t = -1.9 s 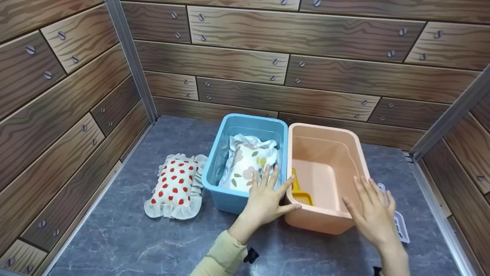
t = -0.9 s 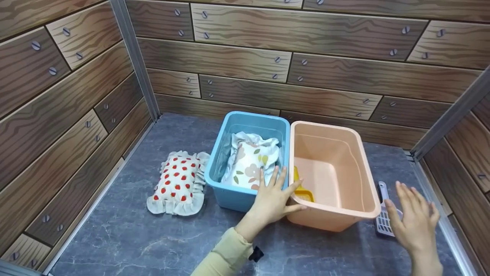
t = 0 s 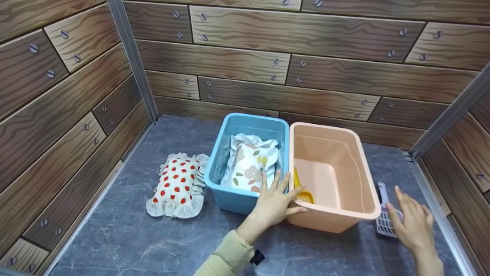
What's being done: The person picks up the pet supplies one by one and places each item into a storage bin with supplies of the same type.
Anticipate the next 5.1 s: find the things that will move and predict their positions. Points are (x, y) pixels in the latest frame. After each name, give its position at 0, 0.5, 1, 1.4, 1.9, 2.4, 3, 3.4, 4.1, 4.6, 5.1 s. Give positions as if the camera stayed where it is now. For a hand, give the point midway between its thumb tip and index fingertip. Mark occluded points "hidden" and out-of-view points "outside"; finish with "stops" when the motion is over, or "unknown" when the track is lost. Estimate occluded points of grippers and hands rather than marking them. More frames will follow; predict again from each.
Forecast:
right hand: (396, 196) (398, 199) (399, 197) (399, 197) (398, 198) (390, 197) (386, 194) (386, 197) (386, 197) (388, 198) (390, 198)

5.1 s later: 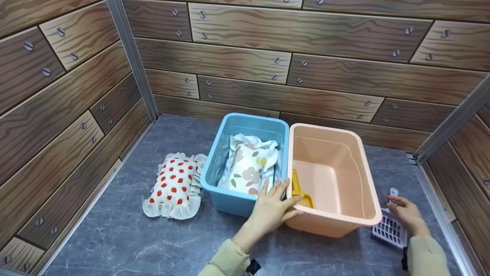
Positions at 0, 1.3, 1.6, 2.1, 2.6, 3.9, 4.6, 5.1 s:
lavender plastic litter scoop: (391, 220) (400, 216) (403, 214) (406, 211) (411, 207) (415, 195) (414, 188) (410, 183)
right hand: (392, 202) (404, 197) (407, 195) (408, 192) (413, 188) (412, 176) (410, 169) (406, 164)

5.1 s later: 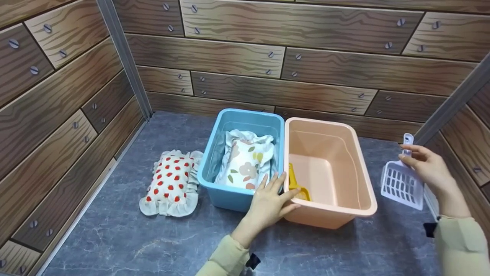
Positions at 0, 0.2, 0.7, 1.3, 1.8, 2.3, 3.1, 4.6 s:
lavender plastic litter scoop: (403, 173) (402, 172) (400, 170) (394, 164) (390, 161) (383, 159) (378, 154) (359, 146)
right hand: (400, 154) (399, 153) (396, 149) (389, 145) (386, 142) (380, 139) (375, 135) (356, 126)

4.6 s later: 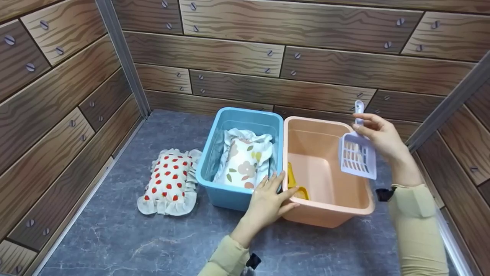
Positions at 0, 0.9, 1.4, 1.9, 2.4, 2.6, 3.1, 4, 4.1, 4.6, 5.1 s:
lavender plastic litter scoop: (358, 145) (351, 141) (346, 141) (339, 141) (333, 142) (333, 142) (329, 144) (329, 148) (329, 149) (328, 151) (327, 153)
right hand: (355, 125) (349, 123) (344, 122) (336, 123) (331, 123) (330, 124) (328, 126) (327, 131) (327, 131) (327, 135) (326, 137)

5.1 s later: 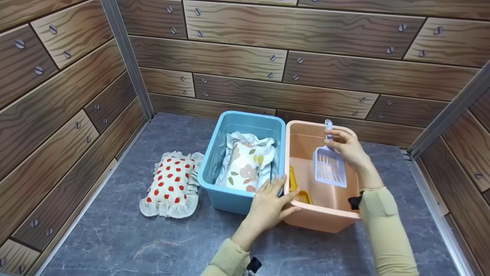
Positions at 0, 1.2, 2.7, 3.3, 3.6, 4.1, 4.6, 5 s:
lavender plastic litter scoop: (329, 157) (324, 161) (314, 165) (312, 166) stops
right hand: (328, 141) (324, 145) (312, 151) (310, 153) stops

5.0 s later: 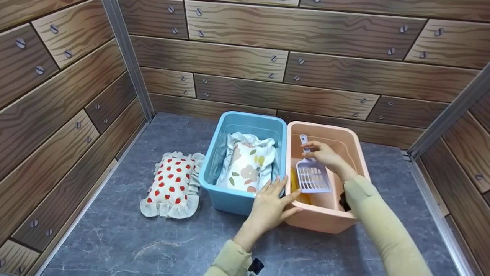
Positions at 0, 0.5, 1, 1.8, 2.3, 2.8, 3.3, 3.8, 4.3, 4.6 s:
lavender plastic litter scoop: (310, 168) (310, 168) (309, 170) (307, 172) (305, 173) (304, 176) (304, 177) (303, 179) stops
right hand: (307, 155) (307, 156) (306, 159) (304, 159) (302, 161) (301, 165) (301, 166) (301, 167) stops

